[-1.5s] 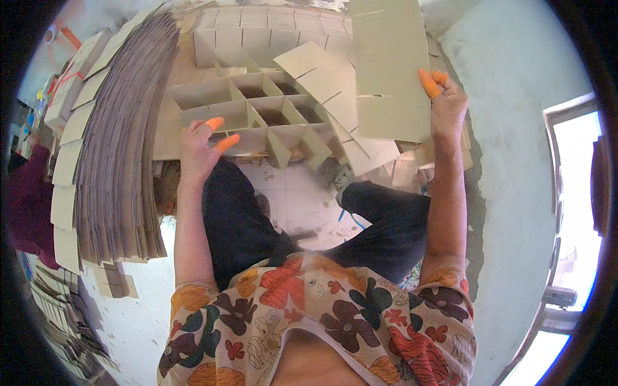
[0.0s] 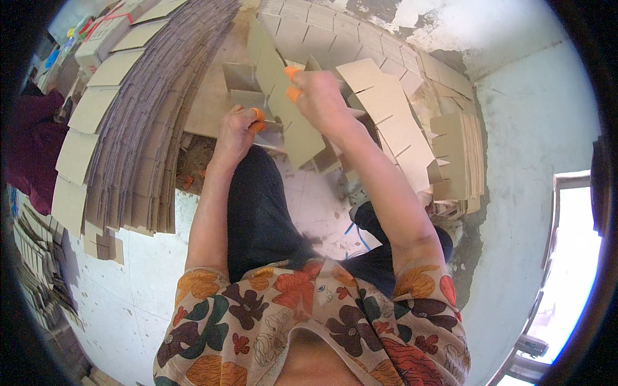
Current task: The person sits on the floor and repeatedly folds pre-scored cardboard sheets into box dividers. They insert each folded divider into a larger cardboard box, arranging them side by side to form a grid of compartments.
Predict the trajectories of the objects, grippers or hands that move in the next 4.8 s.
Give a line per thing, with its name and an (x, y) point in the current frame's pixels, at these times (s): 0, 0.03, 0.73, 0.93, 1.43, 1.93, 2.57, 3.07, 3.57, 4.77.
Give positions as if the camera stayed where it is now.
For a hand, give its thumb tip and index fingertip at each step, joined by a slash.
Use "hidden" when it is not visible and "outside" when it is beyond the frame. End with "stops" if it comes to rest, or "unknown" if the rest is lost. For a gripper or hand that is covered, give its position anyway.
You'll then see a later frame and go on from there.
cardboard divider grid: (290, 116) (290, 116) (297, 114) (300, 107) (307, 108) (325, 116) (366, 115) (372, 100) (341, 2) hidden
short slotted cardboard strip: (391, 121) (391, 121) (391, 121) (391, 121) (391, 121) (379, 121) (464, 146) (467, 154) (478, 143) (375, 105)
left hand: (261, 127)/(259, 120) (261, 127)/(259, 120) (259, 123)/(260, 115) (259, 124)/(260, 116) (260, 122)/(263, 109) (288, 120)/(310, 69) (301, 88)/(325, 64) (299, 71)/(303, 67) (284, 29)/(306, 6) (356, 105)/(356, 103)
right hand: (295, 91)/(294, 87) (293, 93)/(292, 89) (276, 97)/(279, 85) (288, 117)/(290, 108) (294, 139)/(295, 131) (401, 133)/(421, 116) (485, 145)/(496, 144) (482, 155)/(491, 153) (489, 156)/(487, 157) (393, 139)/(403, 120)

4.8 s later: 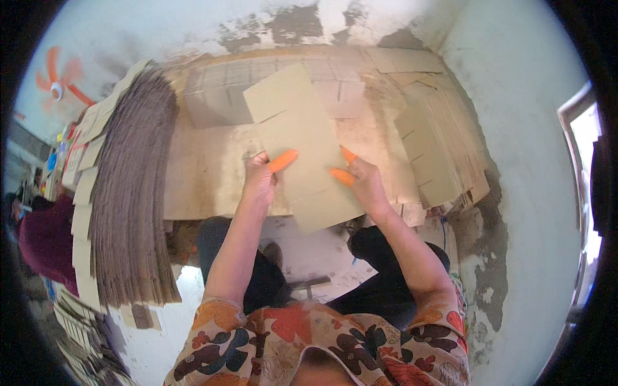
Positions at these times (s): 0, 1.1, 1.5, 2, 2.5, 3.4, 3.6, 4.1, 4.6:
short slotted cardboard strip: (304, 145) (387, 96) (388, 94) (381, 97) (374, 99) (364, 94) (369, 95) (361, 95) (363, 98)
long slotted cardboard strip: hidden (287, 100) (291, 96) (306, 119) (340, 128) (344, 140) stops
long slotted cardboard strip: hidden hidden hidden hidden hidden (278, 101) (280, 102) (279, 109) (324, 118)
left hand: (283, 154)/(286, 150) (313, 94)/(313, 88) (318, 87)/(318, 84) (329, 120)/(326, 118) (353, 134)/(354, 134) (322, 97)/(318, 78) (315, 91)/(315, 81) (321, 103)/(322, 98) (340, 112)/(340, 109)
right hand: (333, 173)/(339, 147) (396, 135)/(415, 108) (396, 132)/(416, 105) (391, 135)/(409, 109) (387, 150)/(390, 121) (389, 152)/(389, 118) (390, 153)/(390, 117) (383, 150)/(386, 123) (382, 158)/(382, 127)

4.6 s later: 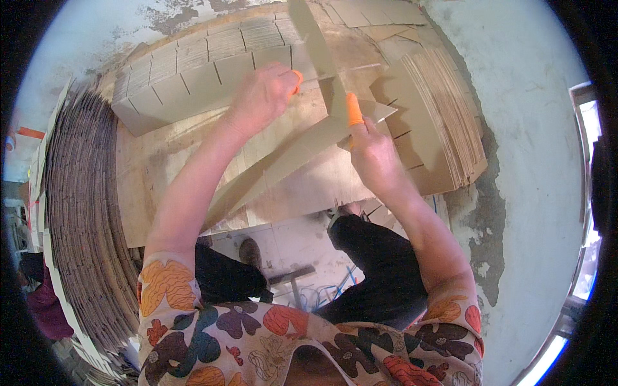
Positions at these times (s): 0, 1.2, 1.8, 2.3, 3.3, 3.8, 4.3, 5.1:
short slotted cardboard strip: (323, 63) (321, 70) (320, 71) (329, 73) (339, 137) stops
long slotted cardboard strip: (285, 159) (285, 159) (285, 159) (285, 159) (285, 159) (285, 159) (280, 227) (262, 232)
long slotted cardboard strip: (266, 104) (235, 250) stops
long slotted cardboard strip: (208, 87) (200, 90) (201, 90) (211, 97) (229, 136) (224, 139) (207, 166) (207, 166)
short slotted cardboard strip: hidden hidden hidden hidden (404, 118) (412, 127) (422, 118) (328, 129)
left hand: (291, 89)/(290, 84) (252, 54)/(253, 52) (256, 55)/(258, 46) (268, 62)/(266, 57) (237, 136)/(235, 116) (213, 134)/(207, 111) (253, 217)/(239, 203) (262, 208)/(248, 203)
right hand: (356, 142)/(353, 103) (358, 144)/(357, 112) (357, 147)/(356, 113) (371, 154)/(362, 121) (406, 155)/(411, 136) (434, 145)/(445, 128) (445, 134)/(449, 134) (369, 154)/(372, 114)

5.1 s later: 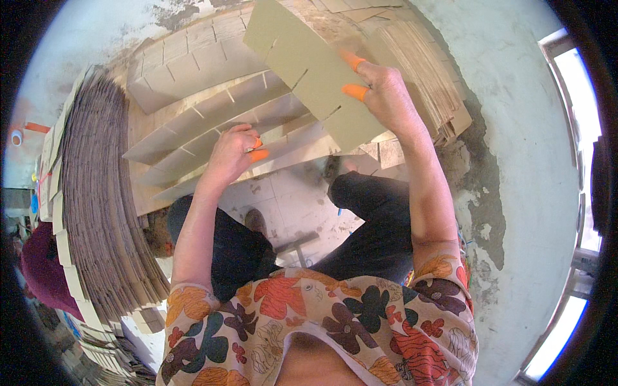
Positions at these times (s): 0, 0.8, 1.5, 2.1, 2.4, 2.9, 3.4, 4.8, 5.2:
long slotted cardboard strip: (266, 152) (267, 148) (267, 148) (276, 145) (284, 142) (281, 146) (256, 158) (254, 153) (271, 150)
short slotted cardboard strip: (314, 72) (298, 94) (301, 94) (299, 105) stops
short slotted cardboard strip: hidden hidden hidden (393, 84) (392, 89) (418, 65) (289, 88) (268, 114) (265, 118)
left hand: (265, 154)/(252, 150) (241, 83)/(232, 73) (249, 87)/(240, 75) (287, 140)/(279, 132) (284, 140)/(269, 126) (268, 143)/(254, 131) (270, 150)/(266, 141) stops
right hand: (348, 89)/(346, 58) (326, 108)/(325, 98) (345, 112)/(337, 104) (347, 118)/(340, 108) (413, 100)/(421, 84) (432, 80)/(445, 68) (332, 100)/(326, 77) (289, 123)/(284, 115) (389, 87)/(395, 69)

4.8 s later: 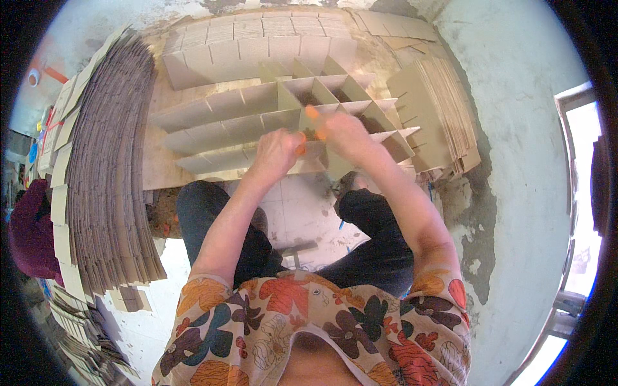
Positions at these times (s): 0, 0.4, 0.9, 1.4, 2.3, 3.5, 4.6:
long slotted cardboard strip: (285, 152) (301, 152) (302, 150) (304, 151) (275, 161) (269, 162) (266, 161)
short slotted cardboard strip: hidden (414, 99) (412, 104) (439, 100) (380, 80) (364, 117) (398, 96)
left hand: (301, 150)/(298, 144) (300, 149)/(296, 141) (298, 149)/(294, 140) (297, 148)/(291, 130) (258, 161)/(248, 143) (260, 155)/(257, 149) (243, 162)/(231, 144)
right hand: (322, 131)/(319, 122) (415, 115)/(424, 100) (425, 136)/(429, 124) (454, 117)/(467, 108) (418, 100)/(423, 85) (316, 103)/(324, 88) (430, 88)/(431, 83)

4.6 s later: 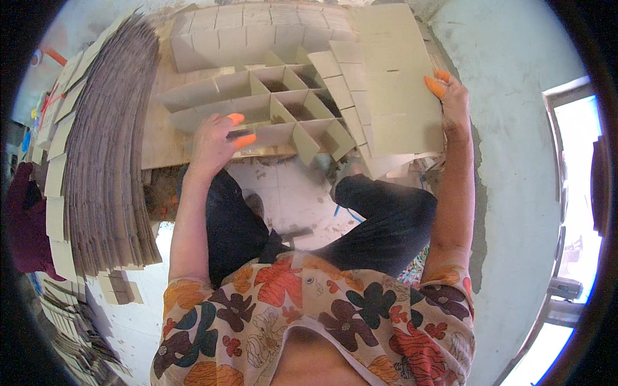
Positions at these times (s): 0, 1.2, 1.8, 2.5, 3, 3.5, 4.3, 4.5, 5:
long slotted cardboard strip: (272, 137) (243, 137) (251, 138) (263, 139) (237, 144) (220, 146) (251, 144) (254, 140) (270, 139)
short slotted cardboard strip: (398, 82) (234, 92) (238, 111) (238, 116) (238, 116) hidden hidden hidden hidden
short slotted cardboard strip: (359, 101) (359, 101) (359, 101) (382, 106) (302, 80) (198, 99) (197, 114) (199, 115) (213, 129)
left hand: (249, 137)/(240, 119) (231, 137)/(227, 132) (233, 137)/(230, 129) (226, 136)/(226, 130) (213, 143)/(204, 129) (205, 144)/(202, 138) (207, 140)/(202, 134) (210, 139)/(205, 134) (221, 148)/(213, 99)
right hand: (427, 77)/(427, 73) (251, 76)/(253, 71) (249, 117)/(254, 111) (400, 102)/(407, 103) (328, 62)/(340, 34) (214, 85)/(221, 72) (204, 111)/(210, 101) (226, 147)/(226, 138) (356, 81)/(378, 58)

